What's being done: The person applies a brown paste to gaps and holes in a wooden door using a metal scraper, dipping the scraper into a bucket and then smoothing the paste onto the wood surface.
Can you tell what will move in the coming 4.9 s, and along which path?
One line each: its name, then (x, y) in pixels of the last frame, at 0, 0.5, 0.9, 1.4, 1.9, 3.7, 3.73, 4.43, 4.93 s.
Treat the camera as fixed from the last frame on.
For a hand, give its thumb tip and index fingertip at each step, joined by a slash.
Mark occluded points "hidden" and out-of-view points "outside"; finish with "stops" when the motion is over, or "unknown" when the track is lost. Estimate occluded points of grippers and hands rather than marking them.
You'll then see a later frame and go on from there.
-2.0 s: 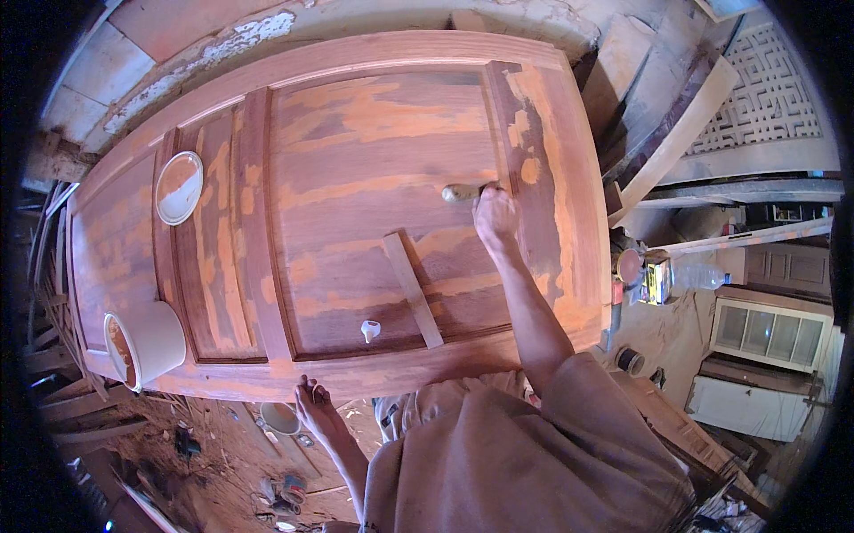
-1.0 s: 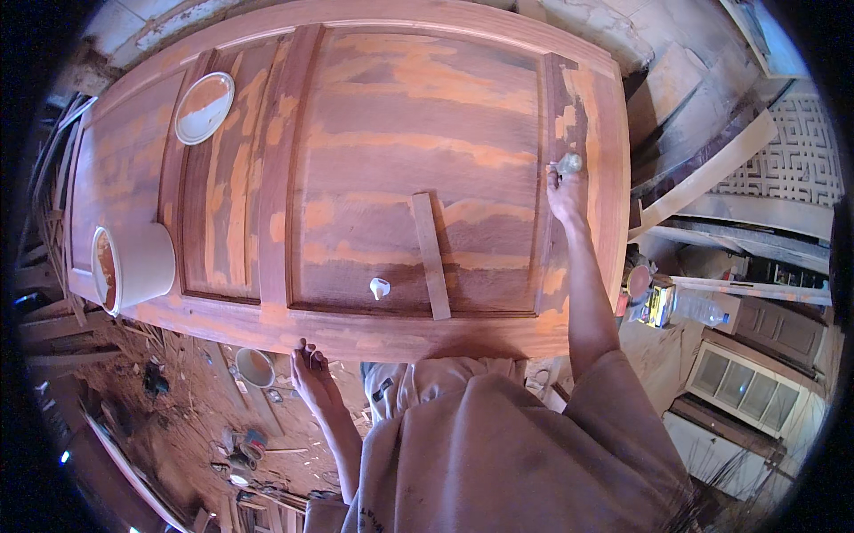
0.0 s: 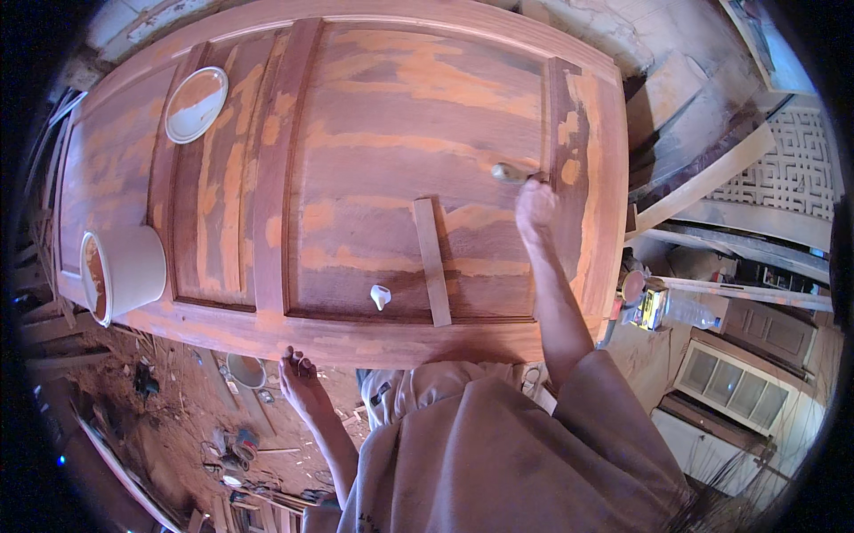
metal scraper with putty-stained handle: (518, 175) (572, 184) (573, 171) (570, 171) (569, 179) (580, 190) (581, 190) (560, 170) (591, 203)
left hand: (280, 361)/(288, 348) (281, 360)/(287, 347) (290, 364)/(296, 351) (282, 358)/(288, 346) (286, 355)/(294, 342) (291, 347)/(300, 334) (290, 346)/(300, 334) (294, 363)/(301, 351) (291, 367)/(298, 354)
right hand: (522, 189)/(525, 192) (548, 178)/(545, 185) (554, 171)/(557, 177) (550, 175)/(553, 174) (551, 179)/(547, 173) (566, 187)/(555, 180) (567, 187)/(556, 179) (547, 170)/(548, 169) (580, 195)/(568, 190)

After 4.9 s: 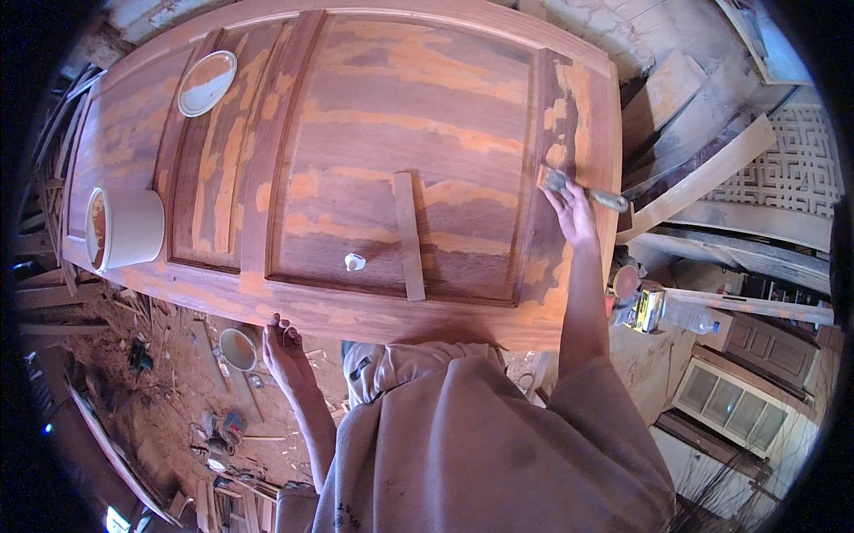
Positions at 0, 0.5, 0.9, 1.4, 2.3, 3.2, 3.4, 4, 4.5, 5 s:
metal scraper with putty-stained handle: (580, 191) (580, 238) (567, 239) (569, 254) (392, 337) (347, 336) (353, 341) (348, 329) (362, 360) (358, 390)
left hand: (266, 328)/(275, 316) (524, 282)/(524, 259) (538, 272)/(534, 264) (542, 291)/(535, 276) (358, 354)/(360, 352) (322, 344)/(323, 334) (295, 347)/(299, 339) (274, 341)/(282, 343) (273, 342)/(282, 345) (258, 336)/(271, 336)
right hand: (569, 182)/(558, 177) (566, 234)/(559, 228) (553, 234)/(543, 230) (556, 248)/(549, 242) (375, 332)/(369, 329) (361, 350)/(339, 335) (364, 346)/(362, 326) (341, 329)/(355, 317) (370, 358)/(364, 350) (359, 367)/(368, 358)

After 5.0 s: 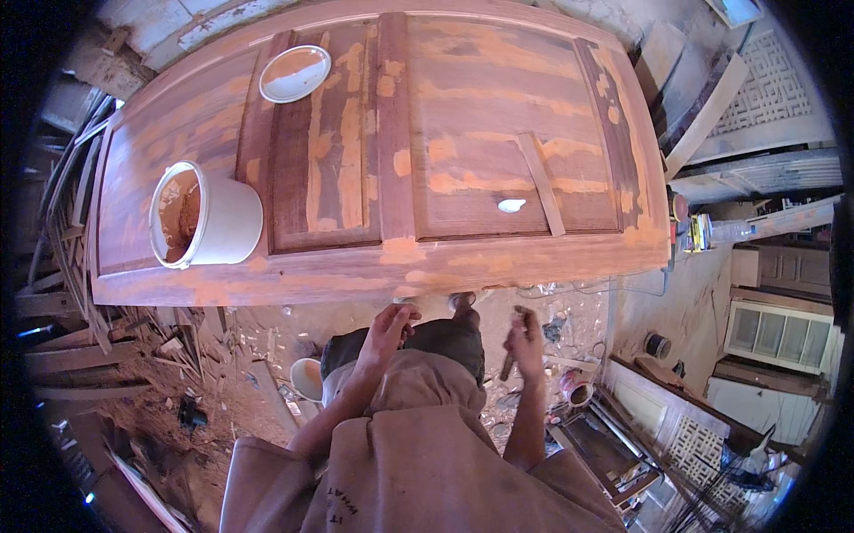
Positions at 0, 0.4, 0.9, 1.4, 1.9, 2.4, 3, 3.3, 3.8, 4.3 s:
metal scraper with putty-stained handle: (514, 345) (564, 310) (547, 290) (511, 292) (511, 286) (403, 247) (214, 190) (218, 184) stops
left hand: (407, 310)/(416, 311) (490, 346)/(483, 333) (496, 338)/(485, 323) (499, 323)/(491, 312) (465, 305)/(455, 299) (235, 296)/(240, 288) (154, 269)/(158, 262) (157, 242)/(161, 237) (170, 213)/(156, 211) (161, 217)/(156, 217)
right hand: (515, 317)/(514, 311) (560, 292)/(564, 296) (534, 280)/(543, 284) (484, 285)/(493, 284) (495, 279)/(499, 272) (372, 237)/(400, 244) (193, 202)/(213, 191) (204, 202)/(214, 180) (199, 213)/(220, 186) (220, 186)/(216, 167)

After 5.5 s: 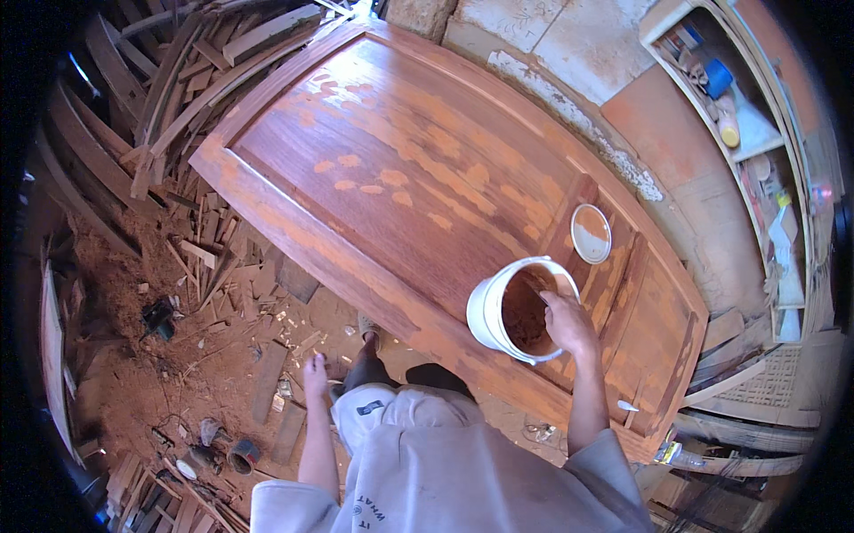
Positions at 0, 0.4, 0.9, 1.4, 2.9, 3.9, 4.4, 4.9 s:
metal scraper with putty-stained handle: (548, 300) (548, 289) (553, 303) (542, 281) (536, 277) (575, 325) (406, 184) (279, 139)
left hand: (318, 354)/(323, 357) (288, 332)/(293, 337) (293, 306)/(297, 312) (291, 308)/(295, 312) (289, 320)/(296, 324) (299, 362)/(300, 367) (262, 296)/(267, 301) (197, 177)/(195, 185)
right hand: (552, 309)/(545, 293) (544, 300)/(543, 294) (548, 314)/(542, 308) (541, 298)/(535, 295) (530, 287)/(531, 291) (582, 334)/(569, 314) (415, 184)/(402, 174) (270, 138)/(277, 144)

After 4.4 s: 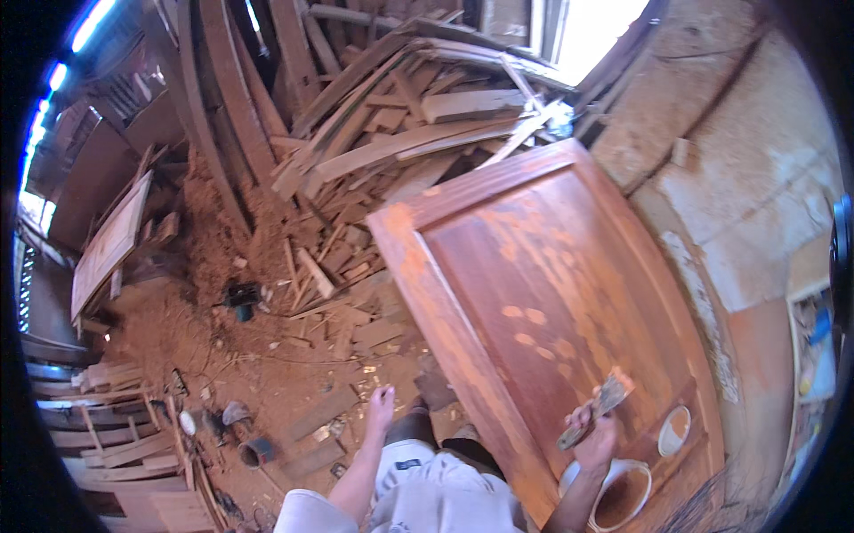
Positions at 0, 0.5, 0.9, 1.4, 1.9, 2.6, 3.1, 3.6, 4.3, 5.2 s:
metal scraper with putty-stained handle: (596, 408) (483, 275) (485, 271) (468, 264) (466, 263) (465, 260) (470, 257) (467, 259) (476, 251) (474, 253)
left hand: (392, 389)/(391, 392) (368, 245)/(360, 249) (381, 237)/(362, 242) (379, 233)/(363, 240) (382, 231)/(365, 240) (386, 230)/(365, 238) stops
right hand: (605, 415)/(595, 393) (475, 271)/(476, 275) (472, 275)/(484, 272) (451, 272)/(466, 265) (450, 272)/(464, 265) (450, 267)/(465, 261) (452, 265)/(467, 259) (466, 261)/(473, 261) (460, 257)/(471, 254) (458, 262)/(472, 255)

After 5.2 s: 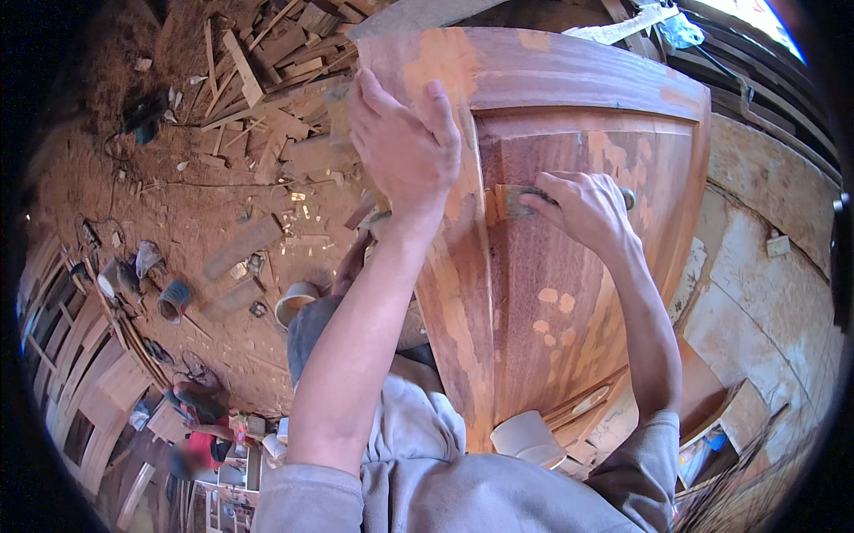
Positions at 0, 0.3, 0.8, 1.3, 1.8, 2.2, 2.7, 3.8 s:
metal scraper with putty-stained handle: (563, 201) (556, 198) (549, 193) (552, 216) (546, 213) (555, 211) (545, 203) (559, 220)
right hand: (529, 198)/(555, 197) (527, 197)/(555, 196) (519, 194)/(538, 187) (527, 211)/(550, 215) (513, 210)/(540, 211) (550, 223)/(536, 201) (528, 221)/(505, 197) (542, 206)/(552, 213)

